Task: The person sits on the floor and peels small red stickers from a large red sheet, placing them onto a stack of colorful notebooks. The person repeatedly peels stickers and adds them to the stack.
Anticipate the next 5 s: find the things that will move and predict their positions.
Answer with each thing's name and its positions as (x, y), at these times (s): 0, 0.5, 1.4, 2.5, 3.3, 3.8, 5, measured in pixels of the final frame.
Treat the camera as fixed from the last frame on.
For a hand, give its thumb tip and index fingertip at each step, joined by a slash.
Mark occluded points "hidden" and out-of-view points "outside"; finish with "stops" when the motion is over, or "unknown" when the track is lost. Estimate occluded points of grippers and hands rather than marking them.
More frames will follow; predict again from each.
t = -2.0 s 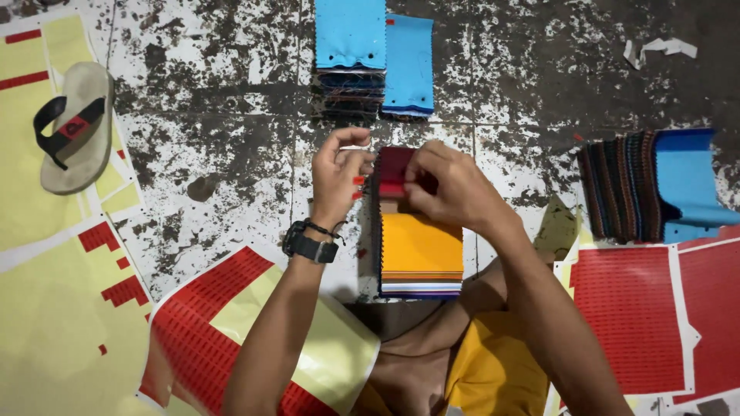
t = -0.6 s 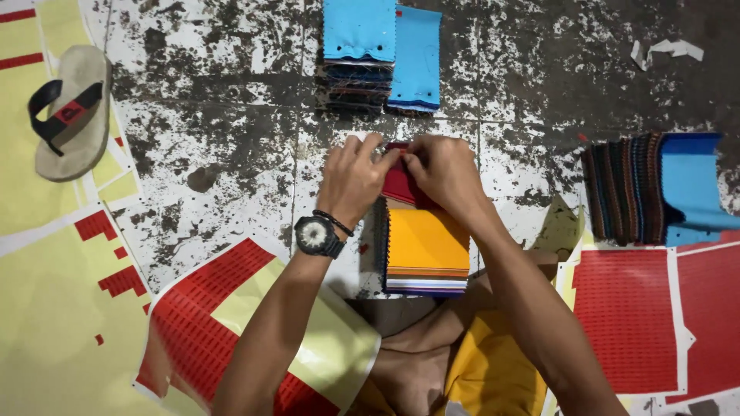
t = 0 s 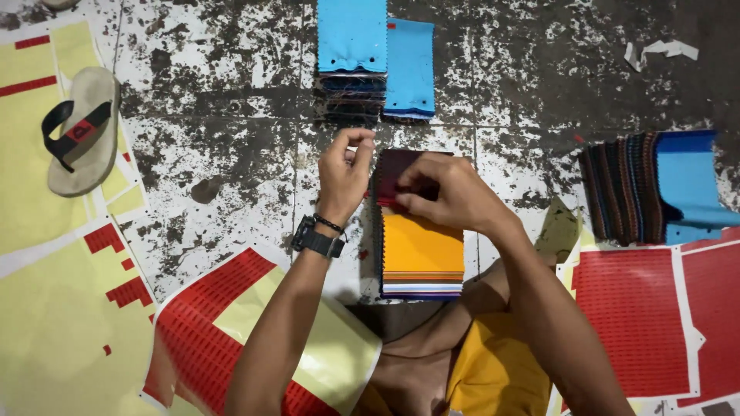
small red sticker: hidden (387, 184) (395, 159) hidden hidden hidden hidden
left hand: (368, 142)/(374, 134) (367, 132)/(376, 128) (374, 162)/(390, 162) (376, 144)/(396, 126) (405, 196)/(412, 160) (418, 184)/(428, 174) (542, 293)/(541, 289)
right hand: (407, 194)/(407, 189) (399, 189)/(395, 187) (414, 168)/(412, 148) (413, 193)/(404, 163) (400, 299)/(412, 252) (527, 316)/(541, 300) (549, 294)/(564, 286)

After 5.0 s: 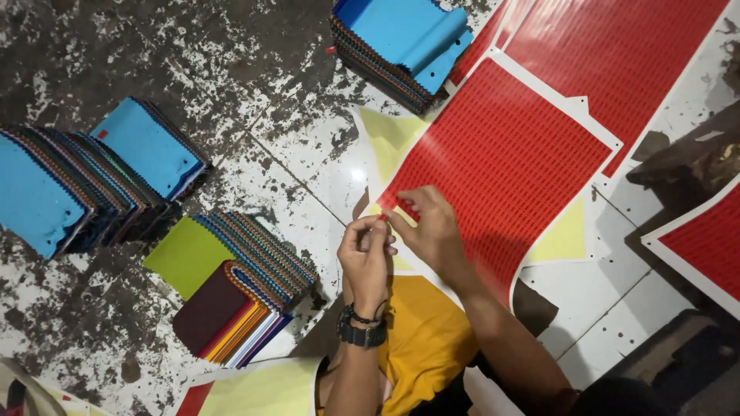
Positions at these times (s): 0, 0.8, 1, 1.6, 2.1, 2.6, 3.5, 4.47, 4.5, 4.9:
multicolored fabric swatch book: (216, 292) (216, 292) (216, 292) (216, 292) (216, 292) (216, 292) (216, 292) (252, 269) (253, 268) (241, 277)
small red sticker: hidden hidden hidden hidden hidden hidden (169, 370) (170, 254) (166, 257) hidden
left hand: (381, 225)/(381, 220) (390, 225)/(377, 209) (383, 224)/(366, 206) (384, 222)/(348, 195) (364, 234)/(334, 213) (327, 276)/(277, 256) (153, 396)/(162, 369) (173, 276)/(170, 264) (173, 276)/(169, 264) (147, 289)/(134, 268)
right hand: (393, 216)/(400, 198) (393, 220)/(397, 209) (402, 217)/(403, 194) (396, 219)/(391, 203) (385, 207)/(390, 203) (348, 279)/(342, 263) (186, 353)/(181, 351) (179, 250)/(172, 238) (184, 246)/(173, 235) (167, 249)/(179, 247)

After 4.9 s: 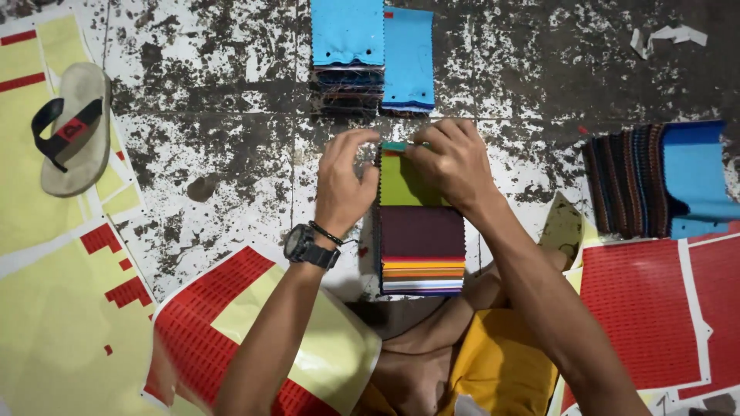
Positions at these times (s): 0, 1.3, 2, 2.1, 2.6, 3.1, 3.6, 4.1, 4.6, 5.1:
small red sticker: hidden hidden (373, 156) (372, 153) (372, 152) (379, 148) (388, 155) (390, 152) (391, 150) hidden
left hand: (364, 162)/(376, 138) (366, 157)/(385, 153) (355, 155)/(365, 119) (355, 153)/(366, 121) (356, 152)/(371, 133) (356, 152)/(369, 136) (368, 154)/(385, 135) (367, 155)/(383, 151) (354, 152)/(376, 144) (369, 153)/(376, 136)
right hand: (409, 150)/(417, 156) (399, 161)/(400, 158) (411, 163)/(410, 158) (410, 149)/(407, 142) (409, 156)/(410, 152) (406, 160)/(409, 162) (400, 161)/(400, 160) (399, 158)/(400, 157) (411, 149)/(413, 150) (405, 166)/(402, 160)

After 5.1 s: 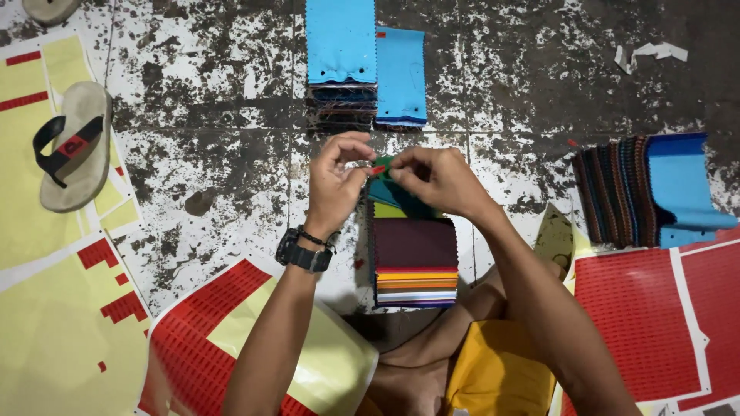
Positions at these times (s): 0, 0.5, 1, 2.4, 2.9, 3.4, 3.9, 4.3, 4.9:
left hand: (362, 169)/(369, 152) (372, 172)/(382, 156) (359, 165)/(375, 160) (368, 153)/(390, 146) (374, 157)/(392, 162) (392, 187)/(395, 165) (392, 185)/(397, 179) (389, 193)/(393, 188) (362, 212)/(374, 206)
right hand: (397, 181)/(394, 175) (397, 172)/(397, 173) (393, 169)/(396, 170) (407, 197)/(401, 173) (414, 207)/(400, 203) (413, 212)/(406, 203) (416, 193)/(416, 184) (417, 204)/(420, 190) (420, 217)/(415, 210)

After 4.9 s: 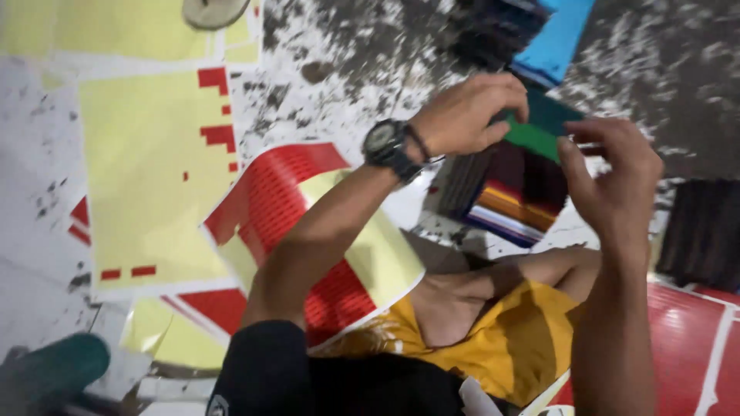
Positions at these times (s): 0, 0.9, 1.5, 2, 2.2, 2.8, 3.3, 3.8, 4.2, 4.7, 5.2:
curled, partly peeled red sticker sheet: (312, 240) (298, 206) (304, 211) (303, 213) (303, 212) (302, 212) (297, 210) (296, 207) (287, 204) stops
left hand: (501, 122)/(517, 120) (346, 246)/(341, 215) (355, 262)/(356, 253) (361, 256)/(358, 250) (365, 260)/(361, 239) (360, 258)/(345, 227) (357, 254)/(341, 223) (344, 246)/(330, 220) (357, 255)/(337, 223) (335, 238)/(321, 218) (308, 238)/(295, 214)
right hand: (564, 143)/(562, 134) (370, 252)/(377, 234) (371, 262)/(379, 255) (373, 258)/(384, 240) (371, 257)/(375, 251) (368, 251)/(374, 240) (374, 259)/(374, 234) (355, 252)/(363, 246) (373, 253)/(366, 255) (351, 248)/(362, 241) (337, 283)/(347, 276)

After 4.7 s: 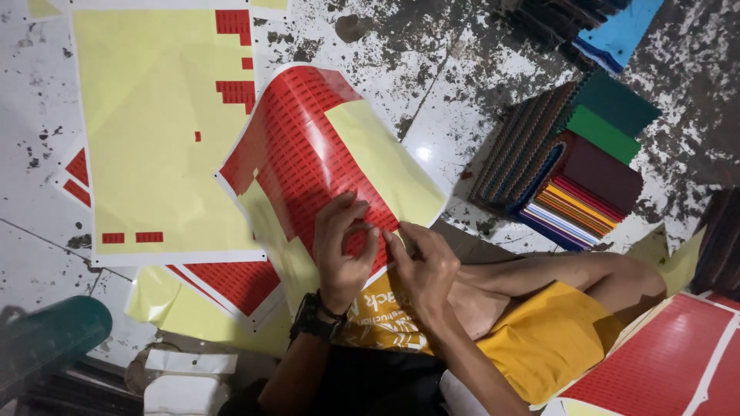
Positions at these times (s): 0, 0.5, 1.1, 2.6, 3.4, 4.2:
multicolored fabric swatch book: (591, 158) (591, 158) (591, 158) (591, 158) (561, 172) (563, 170)
curled, partly peeled red sticker sheet: (328, 183) (327, 185) (331, 184) (421, 172) stops
small red sticker: hidden hidden (385, 228) (661, 145) hidden hidden
left hand: (375, 226)/(364, 203) (350, 226)/(335, 196) (343, 218)/(336, 194) (579, 154)/(587, 137) (570, 93)/(587, 89) (556, 77)/(591, 60)
right hand: (386, 235)/(399, 228) (376, 276)/(386, 268) (383, 228)/(398, 221) (667, 154)/(666, 151) (588, 100)/(585, 99) (605, 112)/(613, 111)

